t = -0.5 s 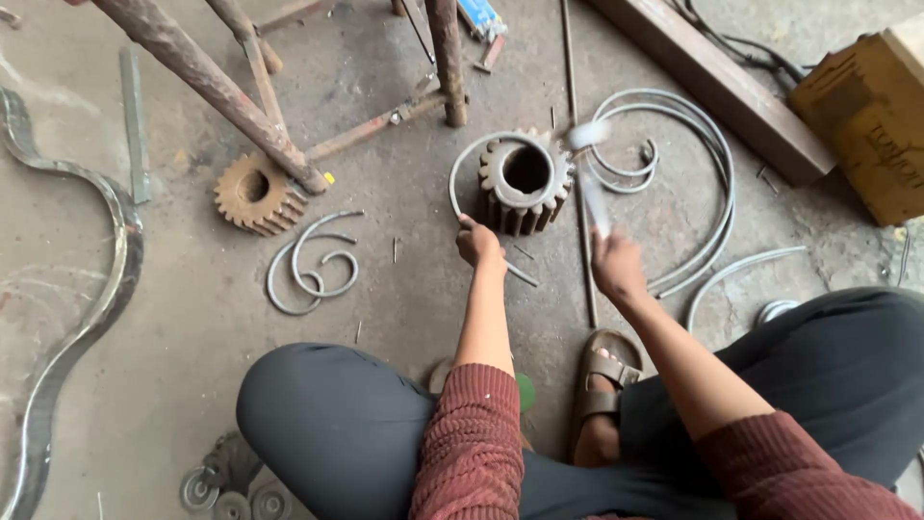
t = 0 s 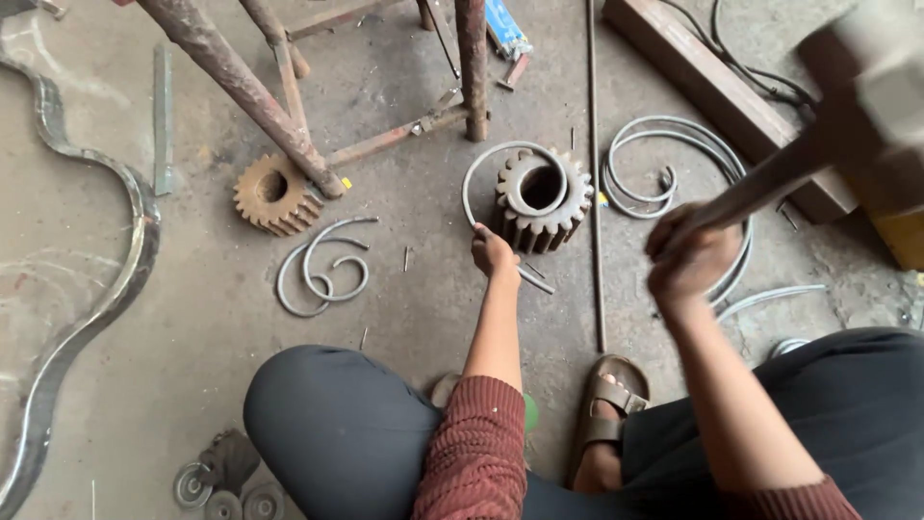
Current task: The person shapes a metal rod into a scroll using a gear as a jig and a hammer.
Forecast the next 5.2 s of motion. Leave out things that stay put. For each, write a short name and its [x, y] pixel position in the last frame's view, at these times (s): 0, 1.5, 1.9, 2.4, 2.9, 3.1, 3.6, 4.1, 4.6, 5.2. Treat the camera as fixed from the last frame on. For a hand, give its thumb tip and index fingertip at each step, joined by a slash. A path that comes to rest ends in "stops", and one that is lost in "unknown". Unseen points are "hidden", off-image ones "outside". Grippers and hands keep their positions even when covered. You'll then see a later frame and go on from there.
curled metal rod: [511, 144] [546, 189] [552, 191] [528, 174] [522, 178] [520, 163] [526, 183] [523, 171] [550, 204] [555, 196]
metal-handled hammer: [808, 152] [641, 263] [643, 263] [642, 260] outside [628, 126] [700, 92] [649, 172] [623, 250] [619, 252]
left hand: [475, 220]/[489, 227] [546, 204]/[550, 195] [548, 204]/[539, 196] [522, 236]/[526, 238] [465, 244]/[482, 267] [465, 230]/[482, 252] [472, 236]/[482, 263] [477, 221]/[490, 233] [560, 224]/[573, 225] [558, 218]/[574, 215]
right hand: [686, 227]/[665, 226] [615, 278]/[615, 294] [617, 279]/[618, 294] [617, 273]/[617, 288] [814, 166]/[769, 150] [619, 196]/[625, 206] [657, 173]/[654, 175] [644, 226]/[648, 255] [620, 266]/[615, 301] [617, 268]/[615, 292]

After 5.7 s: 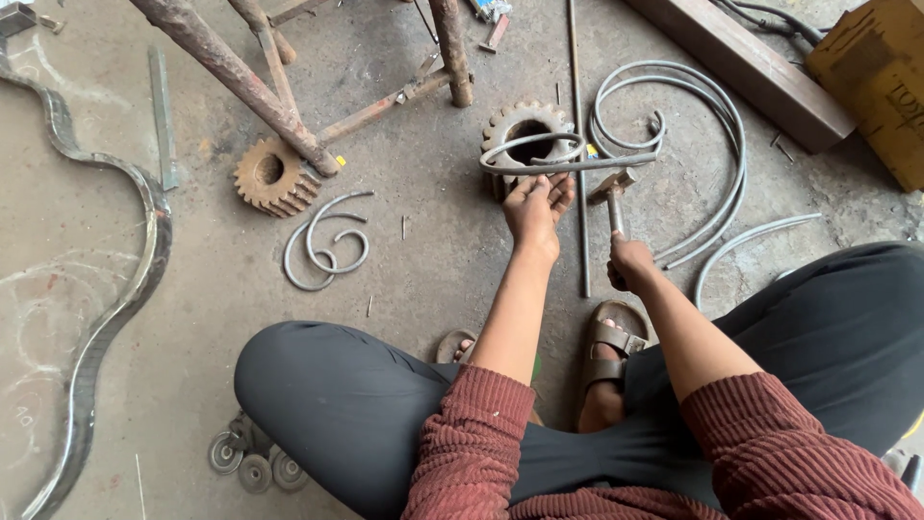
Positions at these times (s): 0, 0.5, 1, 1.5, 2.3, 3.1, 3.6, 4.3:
curled metal rod: [540, 157] [540, 158] [539, 157] [535, 150] [523, 150] [511, 147] [502, 140] [493, 144]
metal-handled hammer: [615, 211] [614, 212] [604, 246] [604, 246] [612, 240] [618, 82] [632, 88] [651, 150]
left hand: [543, 176]/[556, 172] [542, 178]/[556, 171] [545, 181]/[556, 173] [504, 192]/[507, 184] [453, 207]/[472, 217] [443, 195]/[461, 205] [437, 197]/[456, 206] [430, 195]/[450, 199]
right hand: [617, 230]/[615, 254] [614, 231]/[613, 255] [713, 119]/[713, 112] [586, 175]/[587, 165] [600, 244]/[612, 239] [620, 138]/[629, 112] [645, 155]/[636, 185] [646, 182]/[643, 222]

